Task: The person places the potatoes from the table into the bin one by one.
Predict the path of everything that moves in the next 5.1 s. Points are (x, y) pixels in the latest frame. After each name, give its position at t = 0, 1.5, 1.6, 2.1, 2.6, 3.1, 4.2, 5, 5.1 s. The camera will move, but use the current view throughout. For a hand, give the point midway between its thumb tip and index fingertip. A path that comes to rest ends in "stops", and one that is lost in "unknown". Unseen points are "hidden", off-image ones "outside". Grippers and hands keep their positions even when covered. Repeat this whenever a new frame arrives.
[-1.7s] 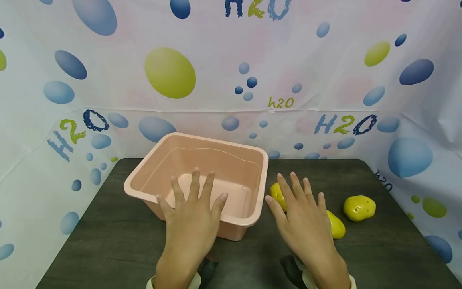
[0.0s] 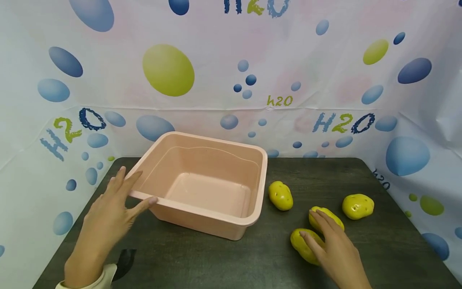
yellow potato: (305, 245) (305, 244) (306, 244) (306, 244) (308, 242) (310, 235) (300, 210) (268, 186) (264, 184)
right hand: (304, 221) (295, 240) (295, 239) (297, 241) (298, 237) (300, 228) (292, 204) (256, 179) (253, 177)

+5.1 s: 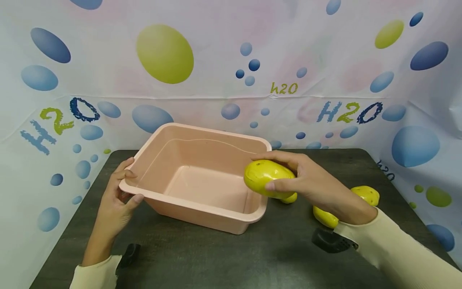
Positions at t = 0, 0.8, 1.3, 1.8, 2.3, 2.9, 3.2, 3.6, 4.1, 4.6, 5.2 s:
yellow potato: (269, 179) (225, 161) (198, 158) (185, 160) (169, 176) (170, 175) (192, 196) stops
right hand: (258, 171) (214, 154) (185, 155) (172, 159) (157, 175) (158, 172) (162, 170) (164, 169) (170, 161) (193, 156) (245, 158)

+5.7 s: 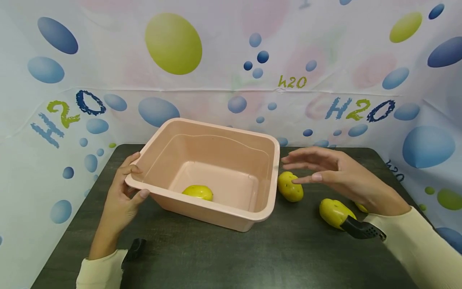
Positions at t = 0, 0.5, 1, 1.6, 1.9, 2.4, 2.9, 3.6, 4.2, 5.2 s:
yellow potato: (337, 214) (337, 214) (337, 214) (337, 214) (334, 211) (334, 211) (333, 210) (332, 209) (337, 205) (326, 183)
right hand: (299, 164) (327, 184) (339, 194) (333, 203) (332, 206) (327, 209) (324, 211) (324, 209) (330, 202) (324, 178)

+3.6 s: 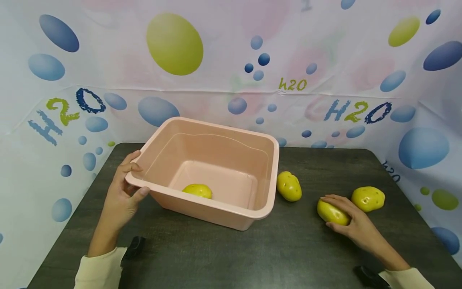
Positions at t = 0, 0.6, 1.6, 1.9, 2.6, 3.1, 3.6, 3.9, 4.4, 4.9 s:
yellow potato: (334, 211) (339, 207) (333, 185) (326, 179) (301, 164) (266, 148) (242, 140) (224, 137) (203, 139) (187, 144)
right hand: (323, 210) (329, 203) (325, 179) (317, 173) (289, 155) (257, 141) (234, 132) (216, 130) (193, 135) (176, 141)

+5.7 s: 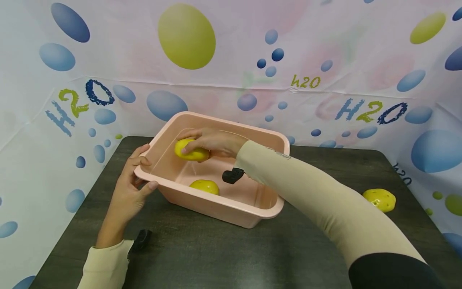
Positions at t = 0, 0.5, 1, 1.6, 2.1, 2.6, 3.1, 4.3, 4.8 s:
yellow potato: (192, 150) (189, 181) stops
right hand: (177, 146) (182, 148) (188, 139) (208, 134) (250, 134) (288, 145) (317, 168) (372, 182) (385, 187)

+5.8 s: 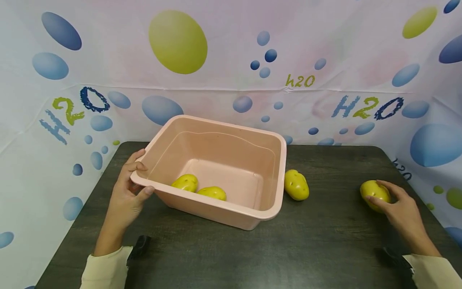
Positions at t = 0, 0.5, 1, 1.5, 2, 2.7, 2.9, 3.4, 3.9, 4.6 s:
yellow potato: (375, 195) (374, 193) (374, 191) (369, 189) (361, 184) (354, 177) (349, 176) (340, 166) (322, 158) (278, 142)
right hand: (376, 188) (370, 185) (367, 182) (364, 179) (353, 174) (347, 167) (343, 165) (332, 156) (312, 146) (265, 135)

